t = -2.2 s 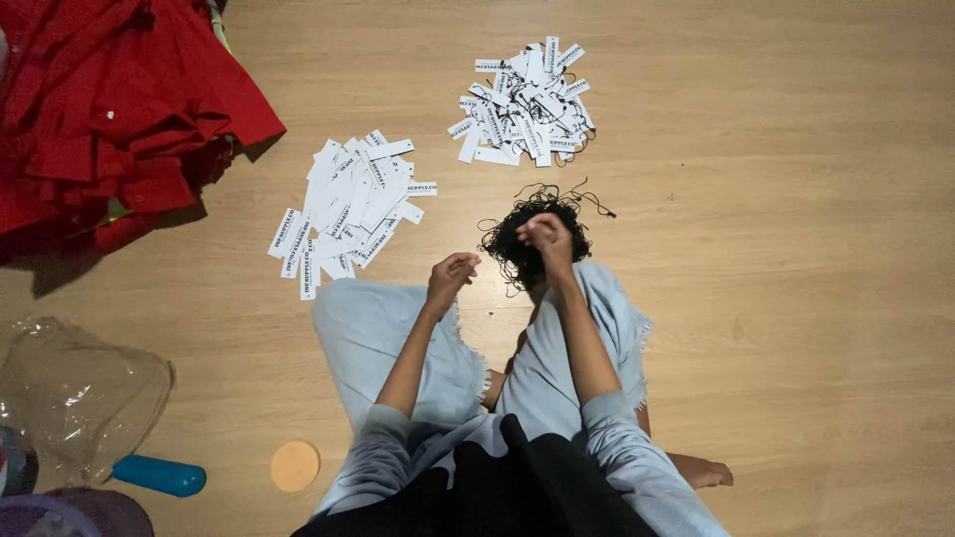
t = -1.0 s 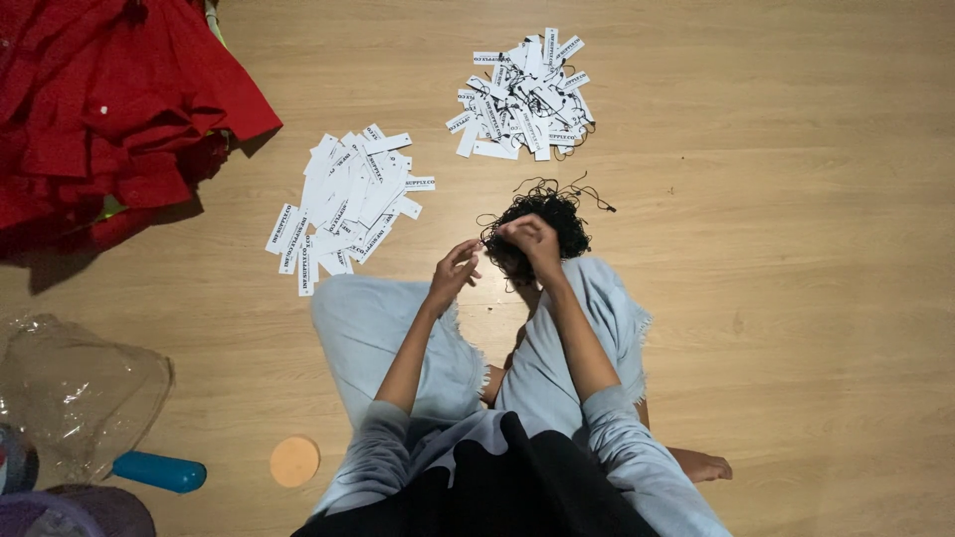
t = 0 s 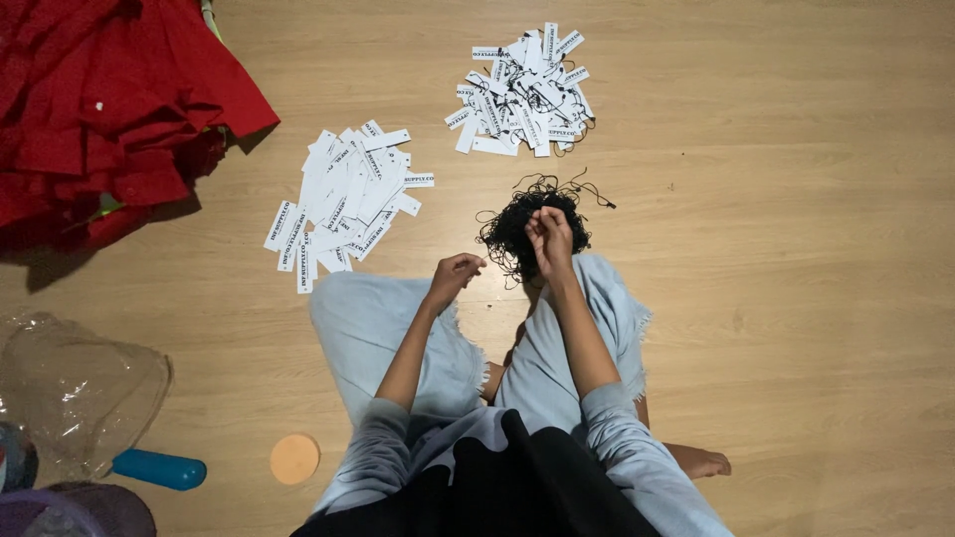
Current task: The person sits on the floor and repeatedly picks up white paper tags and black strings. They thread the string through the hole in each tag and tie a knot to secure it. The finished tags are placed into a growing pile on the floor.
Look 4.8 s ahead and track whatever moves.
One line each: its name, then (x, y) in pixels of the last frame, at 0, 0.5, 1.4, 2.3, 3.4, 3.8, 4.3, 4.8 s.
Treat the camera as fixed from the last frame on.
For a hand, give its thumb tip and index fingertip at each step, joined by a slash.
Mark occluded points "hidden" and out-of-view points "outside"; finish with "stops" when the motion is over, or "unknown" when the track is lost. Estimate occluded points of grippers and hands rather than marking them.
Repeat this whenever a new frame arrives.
black string: (507, 246) (487, 251) (481, 268) (480, 259) (476, 254) (484, 251) (479, 259) (477, 258)
white paper tag: hidden hidden hidden hidden (389, 199) (477, 254) (473, 271) (474, 276)
left hand: (482, 259)/(485, 262) (469, 255)/(473, 251) (479, 266)/(479, 262) (408, 239)/(411, 227) (387, 221)/(383, 214) (482, 275)/(481, 278) (468, 258)/(467, 257) (473, 267)/(472, 256)
right hand: (542, 210)/(543, 209) (501, 240)/(496, 235) (479, 273)/(479, 267) (480, 260)/(480, 256) (479, 255)/(478, 250) (483, 253)/(482, 245) (478, 265)/(475, 260) (476, 263)/(478, 259)

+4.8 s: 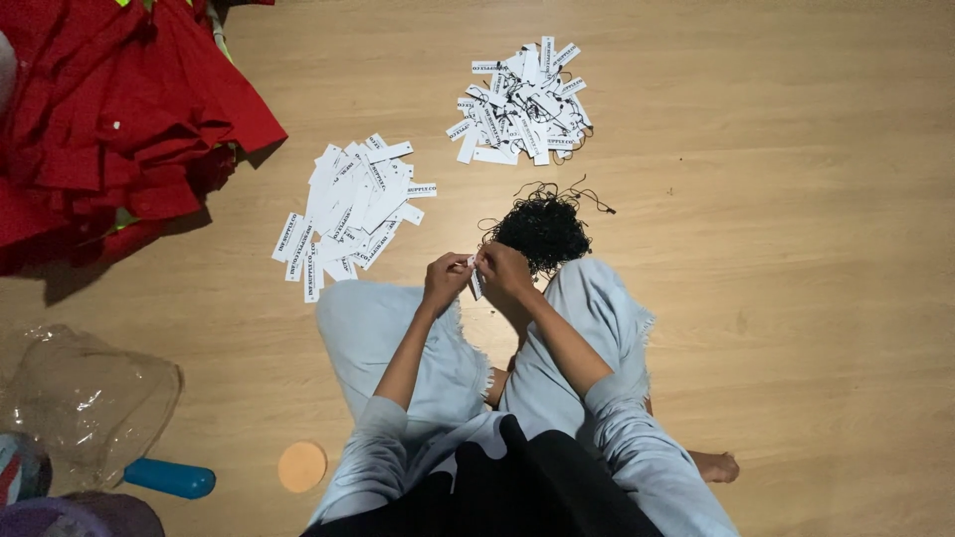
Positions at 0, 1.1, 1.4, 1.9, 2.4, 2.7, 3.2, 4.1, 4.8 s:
white paper tag: (475, 277) (468, 267) (465, 266) (458, 260) (459, 261) (467, 259) (466, 259) (461, 266) (460, 272)
left hand: (474, 268)/(473, 258) (469, 258)/(469, 254) (457, 257)/(462, 253) (454, 256)/(453, 257) (450, 259)/(447, 256) (456, 260)/(461, 251) (452, 264)/(455, 260) (443, 247)/(447, 253) (458, 253)/(460, 247)
right hand: (477, 264)/(479, 260) (474, 260)/(472, 256) (476, 255)/(472, 252) (488, 243)/(491, 221) (473, 256)/(473, 245) (477, 250)/(473, 243) (513, 226)/(511, 213) (496, 235)/(496, 223) (477, 249)/(479, 237)

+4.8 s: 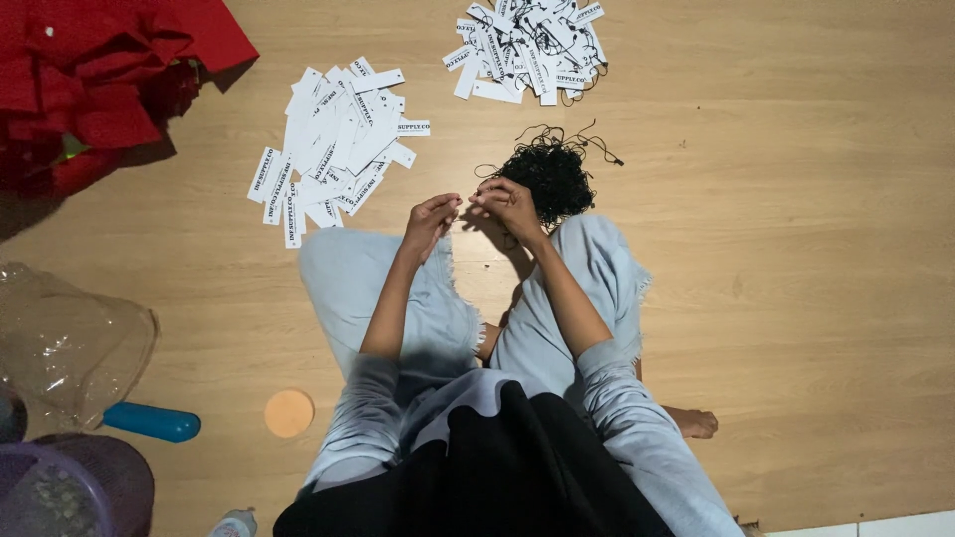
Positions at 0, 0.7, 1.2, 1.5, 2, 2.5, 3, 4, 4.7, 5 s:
black string: (467, 203) (465, 208) (468, 206) (466, 207) (466, 208) (465, 209) (463, 209) (548, 59) hidden hidden
white paper tag: (455, 222) (467, 227) (462, 226) (463, 226) (463, 229) (464, 231) (464, 232) (542, 70) hidden hidden
black string: hidden hidden hidden hidden hidden hidden hidden hidden (538, 166) (483, 201)
right hand: (475, 199)/(478, 186) (470, 205)/(477, 195) (476, 199)/(479, 194) (474, 204)/(476, 192) (473, 208)/(472, 197) (472, 210)/(471, 198) (471, 213)/(466, 202) (534, 88)/(553, 47) (535, 160)/(538, 160) (493, 201)/(489, 197)

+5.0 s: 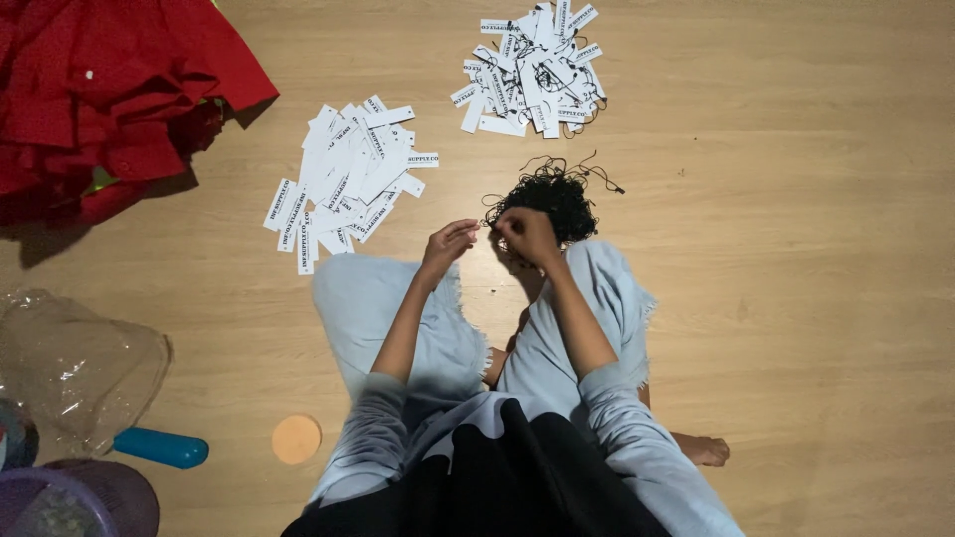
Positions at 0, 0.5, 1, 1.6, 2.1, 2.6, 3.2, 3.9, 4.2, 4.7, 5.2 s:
black string: (491, 225) (479, 237) (510, 212) (482, 233) (476, 239) (489, 239) stops
left hand: (476, 233)/(475, 220) (475, 233)/(486, 233) (474, 230)/(478, 231) (481, 237)/(481, 238) (473, 237)/(474, 234) (375, 197)/(369, 183) (368, 197)/(358, 185) (382, 206)/(373, 191) (379, 198)/(361, 177) (362, 209)/(350, 183) (379, 196)/(350, 171)
right hand: (500, 225)/(496, 222) (480, 238)/(474, 230) (548, 188)/(549, 182) (481, 238)/(475, 223) (481, 238)/(480, 233) stops

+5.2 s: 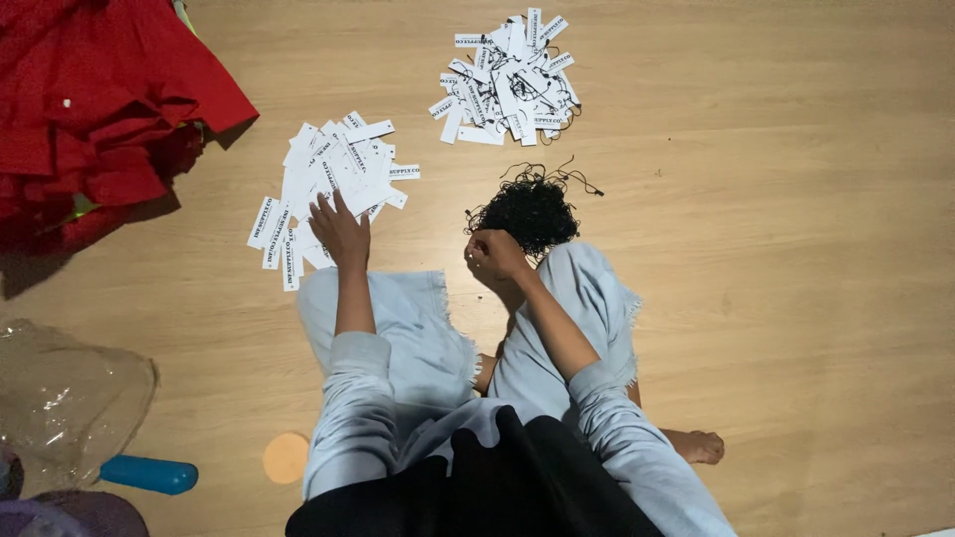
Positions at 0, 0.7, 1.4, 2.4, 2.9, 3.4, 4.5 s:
black string: (470, 251) (469, 252) (471, 250) (471, 252) (471, 251) (470, 249) (471, 226)
white paper tag: hidden hidden hidden hidden hidden (278, 183) (464, 229)
bunch of white paper tags: (334, 175) (334, 178) (300, 166) (287, 194) (305, 188) stops
left hand: (364, 215)/(335, 192) (349, 209)/(325, 184) (306, 202)/(289, 192) (274, 208)/(249, 201) (291, 199)/(275, 197) (277, 198)/(271, 186) (460, 248)/(448, 243)
right hand: (469, 254)/(468, 252) (468, 255)/(468, 253) (470, 254)/(469, 250) (469, 255)/(469, 253) (468, 256)/(470, 253) (469, 255)/(471, 254) (467, 228)/(469, 226)

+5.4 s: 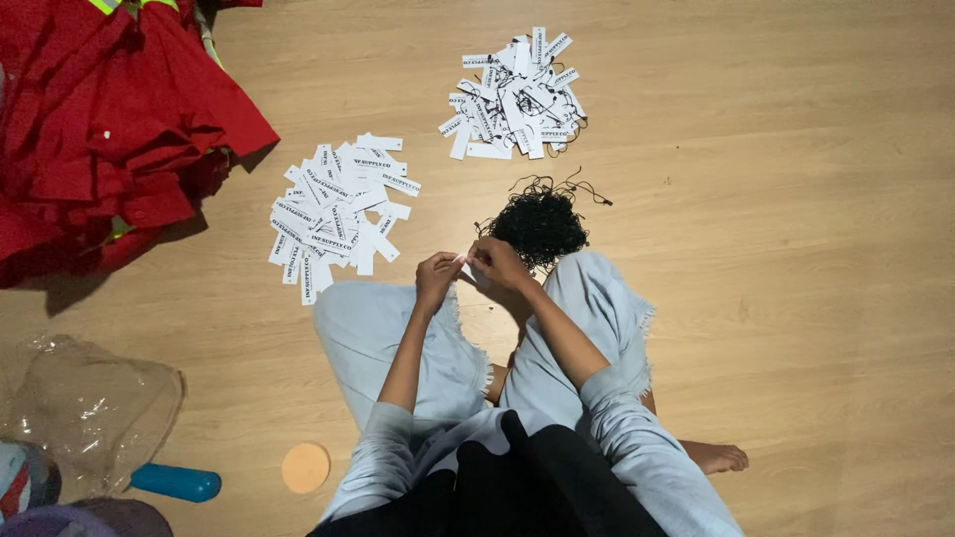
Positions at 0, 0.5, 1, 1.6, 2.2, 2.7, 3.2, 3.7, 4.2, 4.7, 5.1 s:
black string: (469, 258) (470, 252) (467, 256) (464, 247) (466, 237) (471, 243) (473, 243) (472, 255) (473, 248) (470, 250) (465, 253)
white paper tag: (466, 268) (466, 263) (465, 262) (452, 259) (437, 250) (442, 258) (449, 259) (459, 273) stops
left hand: (467, 257)/(462, 257) (467, 256)/(468, 254) (465, 258)/(464, 254) (449, 253)/(451, 252) (431, 249)/(428, 252) (436, 250)/(431, 249) (445, 252)/(437, 253) (446, 252)/(449, 241) (448, 250)/(454, 246) (451, 250)/(457, 246) (457, 250)/(459, 245)
right hand: (469, 260)/(468, 254) (467, 255)/(472, 248) (469, 256)/(467, 251) (475, 247)/(474, 242) (503, 220)/(505, 216) (503, 220)/(511, 214) (486, 232)/(485, 225) (480, 239)/(479, 231) (487, 229)/(483, 219) (473, 237)/(477, 227) (470, 241)/(473, 229)

